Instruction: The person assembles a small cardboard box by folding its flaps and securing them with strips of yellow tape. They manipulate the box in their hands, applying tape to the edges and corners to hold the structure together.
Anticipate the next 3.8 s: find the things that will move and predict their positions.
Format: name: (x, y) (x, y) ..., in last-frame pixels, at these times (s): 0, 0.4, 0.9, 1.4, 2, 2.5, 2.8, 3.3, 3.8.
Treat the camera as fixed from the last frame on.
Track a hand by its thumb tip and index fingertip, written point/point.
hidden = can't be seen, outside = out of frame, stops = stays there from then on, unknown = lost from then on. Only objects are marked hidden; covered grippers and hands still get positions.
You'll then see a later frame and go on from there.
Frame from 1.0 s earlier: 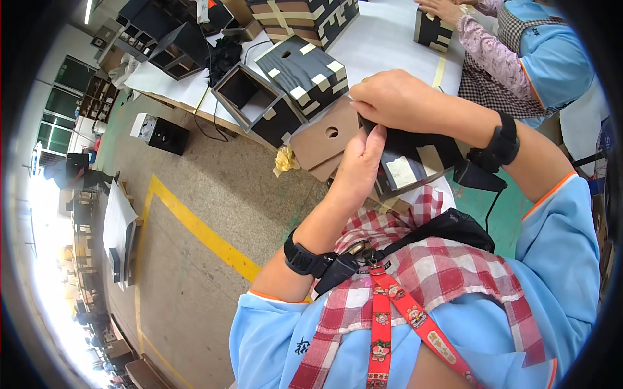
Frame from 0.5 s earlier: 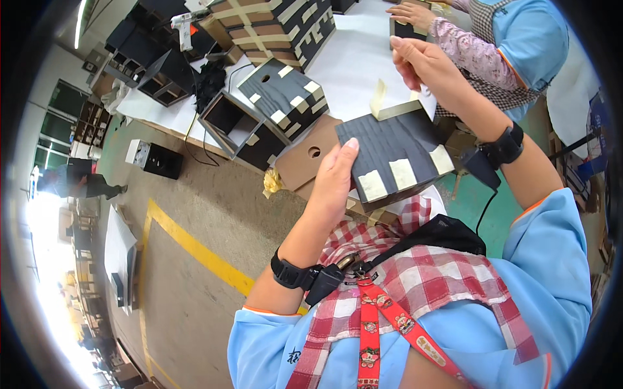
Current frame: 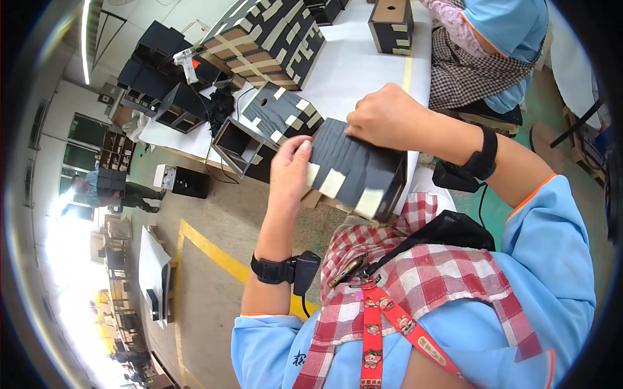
black wood-grain box with tape tabs: (355, 170) (375, 184) (385, 176) (342, 163) (342, 163) (342, 163) (342, 163) (342, 163) (354, 161)
strip of pale yellow masking tape: (377, 138) (388, 156) (476, 201) (324, 251) (313, 187) (306, 187) (307, 203) (274, 189) hidden
left hand: (309, 140)/(311, 136) (362, 137)/(358, 118) (373, 138)/(366, 116) (278, 154)/(366, 144) (299, 189)/(289, 169) (285, 183)/(278, 166) (291, 199)/(287, 182) (270, 193)/(265, 191) (281, 191)/(279, 185)
right hand: (352, 129)/(367, 126) (382, 138)/(402, 138) (516, 183)/(510, 195) (340, 228)/(346, 218) (330, 131)/(310, 156) (313, 154)/(297, 190) (311, 167)/(299, 202) (409, 128)/(401, 116) (400, 112)/(389, 119)

